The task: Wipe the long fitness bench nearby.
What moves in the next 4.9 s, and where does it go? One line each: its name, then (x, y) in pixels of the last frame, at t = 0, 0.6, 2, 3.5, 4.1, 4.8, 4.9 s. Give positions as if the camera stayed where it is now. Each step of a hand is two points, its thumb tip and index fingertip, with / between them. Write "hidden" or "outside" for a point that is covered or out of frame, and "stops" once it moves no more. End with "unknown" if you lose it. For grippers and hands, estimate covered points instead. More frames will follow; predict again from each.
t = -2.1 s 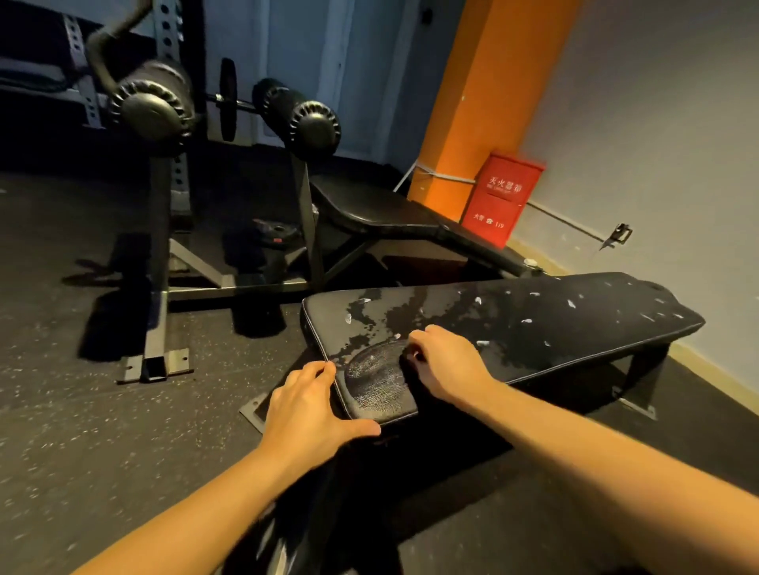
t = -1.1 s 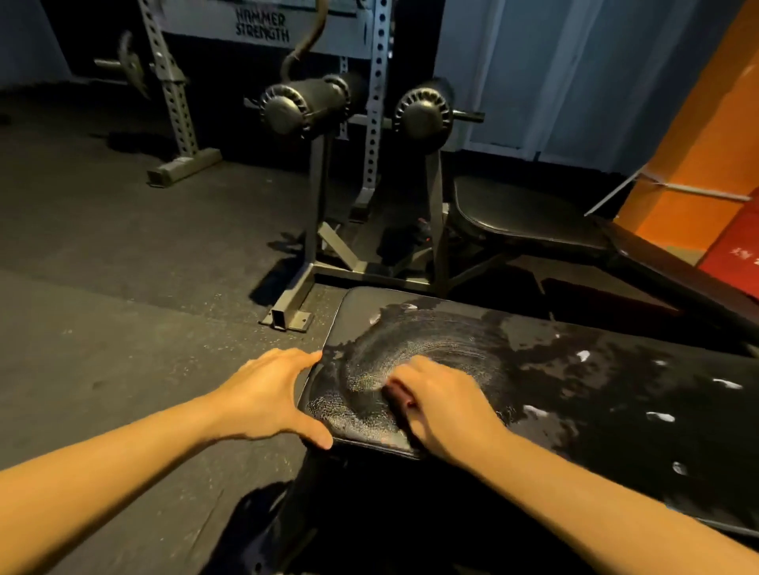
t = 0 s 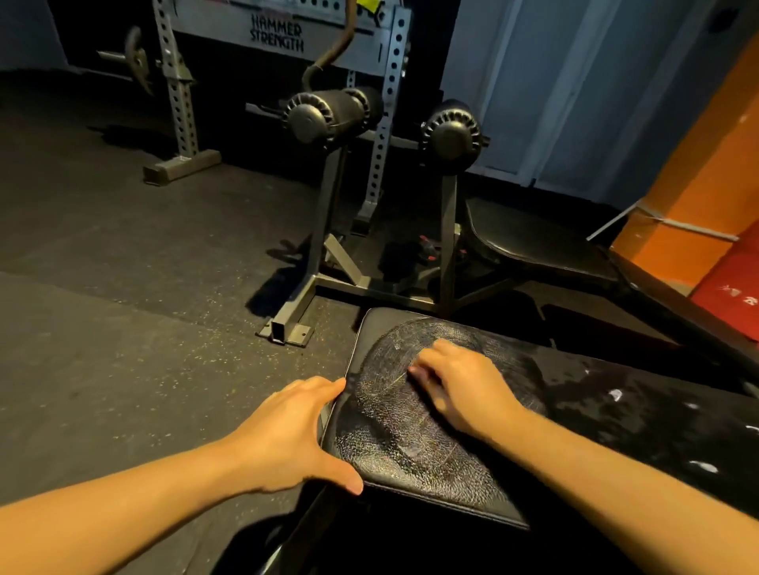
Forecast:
reddish-brown cleaning cloth: (425, 376) (395, 346) (383, 379) hidden (432, 381) (591, 397) hidden
left hand: (368, 488)/(346, 366) (365, 489)/(343, 369) (370, 494)/(345, 382) (425, 408)/(402, 359) (437, 410)/(397, 349) (421, 418)/(386, 347) (426, 430)/(388, 349)
right hand: (414, 364)/(421, 373) (396, 346)/(395, 347) (387, 375)/(385, 374) (487, 374)/(487, 360) (441, 384)/(439, 376) (588, 396)/(592, 392) (595, 396)/(596, 380)

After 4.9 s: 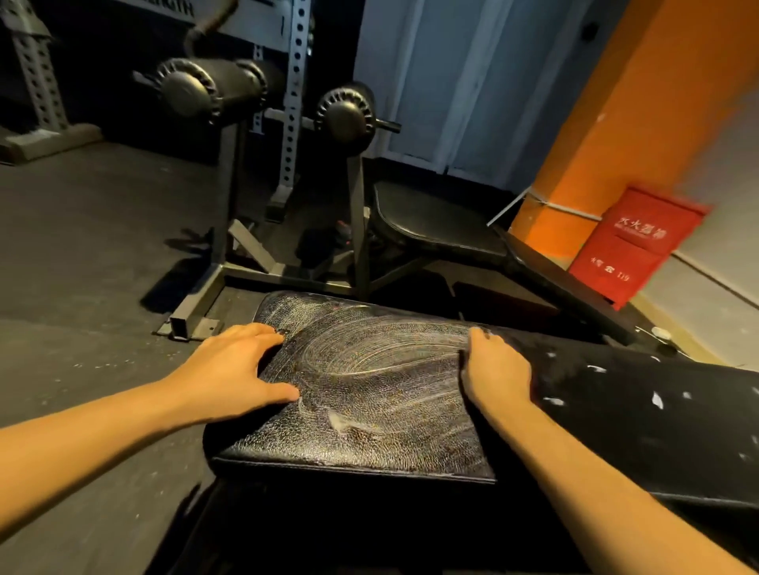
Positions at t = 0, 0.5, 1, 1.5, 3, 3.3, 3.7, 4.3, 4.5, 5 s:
reddish-brown cleaning cloth: hidden hidden hidden hidden (236, 376) (330, 298) (434, 318) hidden hidden hidden
left hand: (311, 401)/(285, 330) (321, 409)/(294, 341) (337, 424)/(321, 348) (307, 427)/(295, 340) (246, 458)/(245, 364) (246, 458)/(243, 361) (251, 455)/(252, 359) (256, 454)/(267, 367) (257, 454)/(267, 370) (254, 470)/(257, 381)
right hand: (474, 354)/(475, 340) (479, 386)/(478, 372) (491, 394)/(488, 380) (419, 356)/(419, 349) (235, 374)/(235, 375) (330, 302)/(330, 295) (436, 314)/(441, 320) (487, 359)/(486, 351) (356, 369)/(355, 353) (410, 402)/(413, 380)

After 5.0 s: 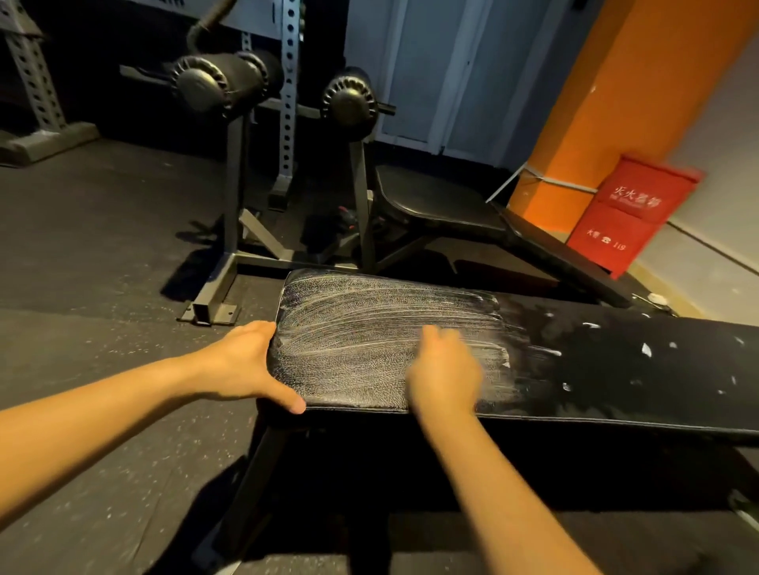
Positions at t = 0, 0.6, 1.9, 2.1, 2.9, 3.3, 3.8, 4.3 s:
reddish-brown cleaning cloth: hidden hidden (300, 378) (306, 330) (285, 290) (302, 296) hidden hidden
left hand: (303, 412)/(292, 345) (307, 418)/(298, 358) (277, 411)/(274, 325) (278, 407)/(274, 325) (281, 406)/(272, 329) (277, 408)/(269, 326) (310, 354)/(299, 344) (300, 418)/(295, 354)
right hand: (427, 357)/(428, 338) (382, 372)/(379, 359) (295, 377)/(292, 377) (301, 326)/(295, 329) (292, 294)/(288, 298) (301, 298)/(298, 302) (344, 310)/(336, 304) (385, 331)/(380, 318)

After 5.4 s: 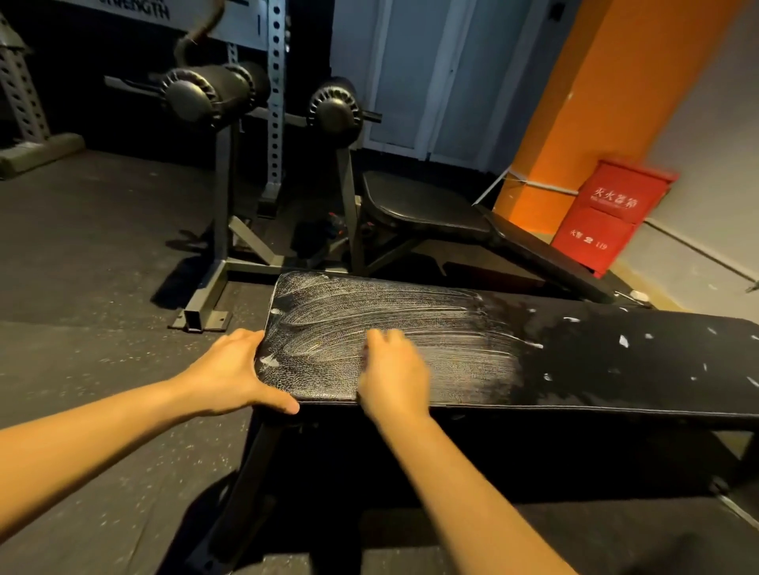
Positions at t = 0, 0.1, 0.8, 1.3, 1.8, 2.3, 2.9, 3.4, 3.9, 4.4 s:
reddish-brown cleaning cloth: hidden (301, 365) (346, 310) (300, 282) (288, 279) (320, 311) (348, 362) (316, 317) (321, 292) (358, 349)
left hand: (302, 414)/(286, 348) (304, 412)/(284, 344) (286, 405)/(266, 332) (285, 406)/(263, 330) (284, 405)/(270, 342) (285, 404)/(262, 343) (333, 406)/(279, 312) (333, 403)/(277, 316) (330, 401)/(283, 313) (345, 339)/(335, 292)
right hand: (376, 359)/(374, 343) (300, 358)/(305, 347) (342, 303)/(348, 302) (293, 277)/(299, 275) (283, 274)/(288, 273) (319, 305)/(323, 304) (346, 353)/(350, 352) (319, 319)/(318, 314) (326, 295)/(326, 291) (358, 326)/(361, 320)

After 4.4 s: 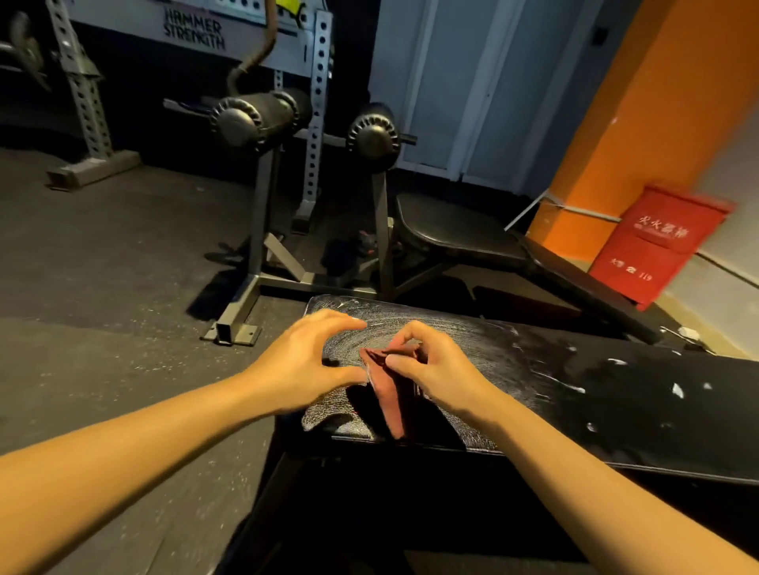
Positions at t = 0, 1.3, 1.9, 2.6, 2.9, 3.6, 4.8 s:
reddish-brown cleaning cloth: (388, 383) (340, 382) (376, 347) (322, 305) (330, 310) (496, 350) (451, 381)
left hand: (375, 374)/(367, 322) (298, 359)/(299, 355) (301, 405)/(290, 366) (300, 410)/(289, 368) (306, 390)/(289, 358) (361, 357)/(348, 338) (383, 361)/(385, 335)
right hand: (388, 359)/(391, 353) (301, 403)/(314, 366) (374, 333)/(371, 336) (321, 305)/(322, 310) (329, 302)/(330, 298) (489, 348)/(489, 346) (439, 386)/(427, 373)

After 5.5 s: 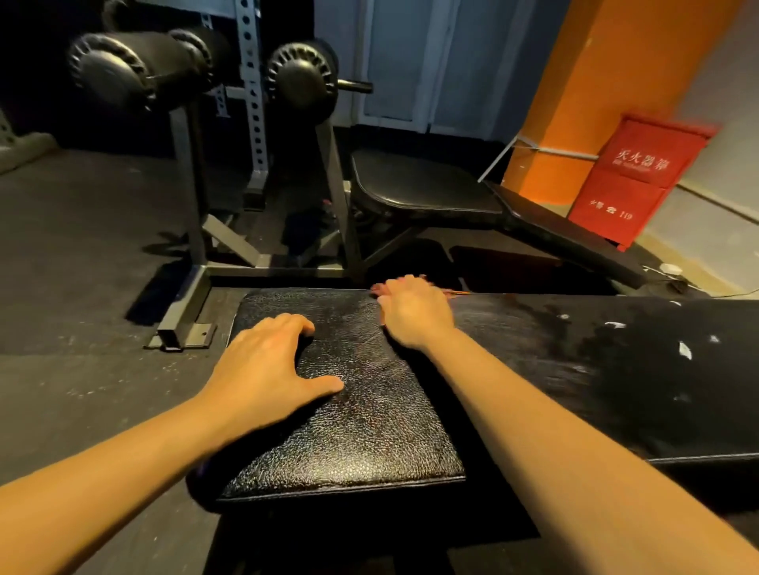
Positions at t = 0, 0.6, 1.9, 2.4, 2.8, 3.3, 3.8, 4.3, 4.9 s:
reddish-brown cleaning cloth: (397, 292) (255, 312) (385, 387) (399, 375) (396, 384) (397, 403) (498, 388) (539, 366) (345, 337)
left hand: (349, 378)/(318, 325) (273, 387)/(231, 349) (400, 409)/(371, 386) (337, 310)/(336, 312) (341, 286)/(319, 284) (403, 386)/(403, 378) (496, 355)/(484, 363) (522, 312)/(523, 353) (276, 328)/(293, 318)
right hand: (383, 298)/(390, 298) (256, 313)/(257, 296) (390, 347)/(377, 384) (447, 351)/(429, 363) (418, 337)/(387, 339) (436, 339)/(447, 329) (530, 356)/(534, 355) (560, 337)/(551, 331) (349, 345)/(354, 328)

